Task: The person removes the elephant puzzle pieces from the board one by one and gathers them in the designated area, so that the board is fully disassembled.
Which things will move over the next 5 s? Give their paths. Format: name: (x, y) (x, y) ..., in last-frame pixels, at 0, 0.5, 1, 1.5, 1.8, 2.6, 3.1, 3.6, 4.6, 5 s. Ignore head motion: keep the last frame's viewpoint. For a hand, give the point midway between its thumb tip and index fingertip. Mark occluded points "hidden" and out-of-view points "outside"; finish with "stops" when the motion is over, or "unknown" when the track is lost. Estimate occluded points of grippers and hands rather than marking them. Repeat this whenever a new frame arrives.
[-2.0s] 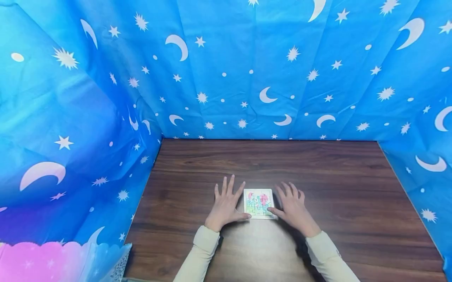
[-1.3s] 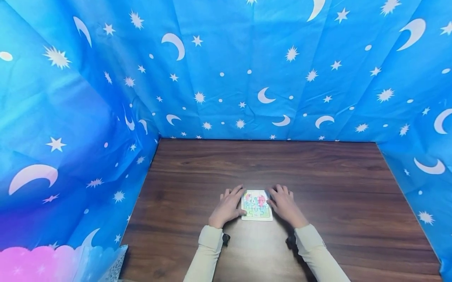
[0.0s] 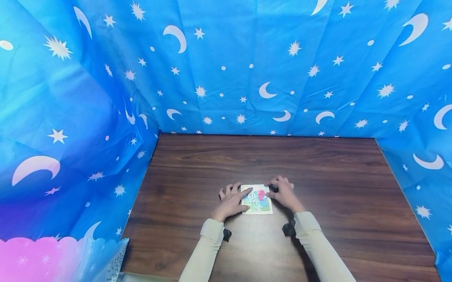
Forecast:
pink and white corner puzzle piece: (263, 192) (263, 192) (263, 192) (263, 192) (263, 192) (264, 192) (264, 191) (265, 190) (302, 192) (305, 191)
right hand: (269, 190) (269, 190) (268, 190) (268, 190) (268, 190) (270, 192) (270, 190) (274, 187) (310, 189) (312, 188)

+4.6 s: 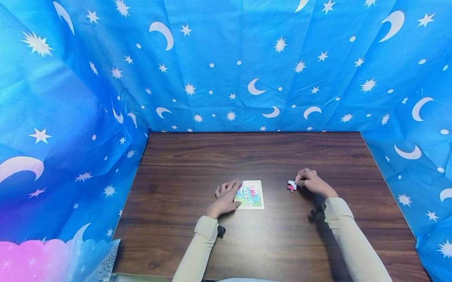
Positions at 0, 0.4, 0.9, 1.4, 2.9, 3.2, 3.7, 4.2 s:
light blue edge puzzle piece: (249, 186) (249, 186) (249, 186) (249, 186) (249, 186) (249, 187) (257, 182) (273, 182)
right hand: (300, 183) (301, 182) (298, 180) (276, 180) (256, 185) (255, 186) (266, 182) (282, 182)

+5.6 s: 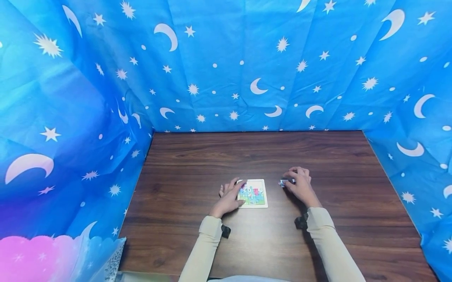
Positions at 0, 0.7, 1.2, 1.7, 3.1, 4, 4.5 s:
yellow and red corner puzzle piece: (245, 186) (245, 186) (245, 186) (244, 185) (270, 183) stops
right hand: (286, 179) (263, 183) (251, 188) (249, 189) (277, 184) (267, 190) (265, 192)

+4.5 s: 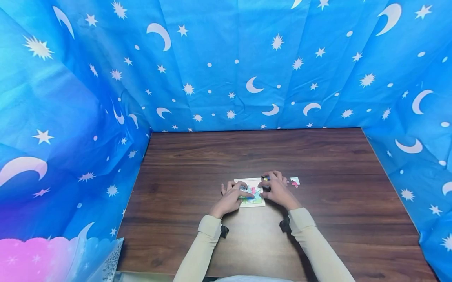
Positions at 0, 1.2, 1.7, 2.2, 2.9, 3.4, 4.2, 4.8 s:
pink and blue edge puzzle piece: (256, 191) (259, 186) (272, 187) (288, 194) (296, 195) stops
right hand: (262, 191) (268, 185) (281, 186) (298, 193) (302, 192) (299, 189) (268, 188) (253, 195)

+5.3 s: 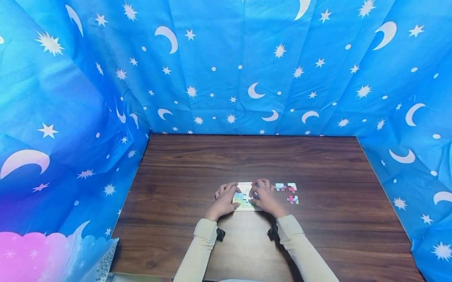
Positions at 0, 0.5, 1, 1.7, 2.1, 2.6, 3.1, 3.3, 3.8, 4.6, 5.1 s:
blue and white center puzzle piece: (247, 196) (257, 196) (271, 196) (281, 199) (280, 199) (280, 199) (281, 198) (281, 198) (281, 198) (281, 198) hidden
blue and green edge puzzle piece: (239, 197) (239, 197) (239, 197) (239, 197) (239, 197) (239, 197) (239, 197) (239, 197) (239, 197) (247, 194) (261, 194)
right hand: (253, 199) (264, 198) (277, 200) (287, 202) (281, 199) (266, 195) (252, 195) (249, 195) (246, 195) (254, 193) (268, 193)

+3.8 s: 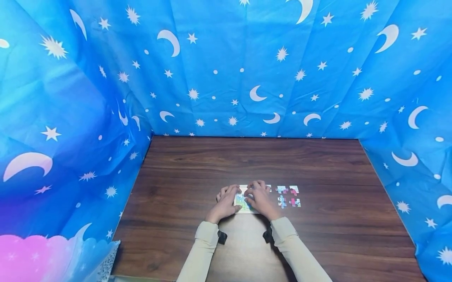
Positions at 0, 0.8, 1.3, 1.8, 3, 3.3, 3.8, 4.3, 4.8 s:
blue and green edge puzzle piece: (241, 199) (249, 197) (262, 196) (268, 200) hidden hidden hidden hidden hidden
green corner puzzle piece: (257, 207) (257, 207) (257, 207) (257, 207) (257, 207) (257, 207) (257, 207) (257, 206) (266, 204)
right hand: (248, 198) (255, 196) (270, 196) (276, 200) (262, 206) (262, 206) (264, 205) (263, 206) (272, 204)

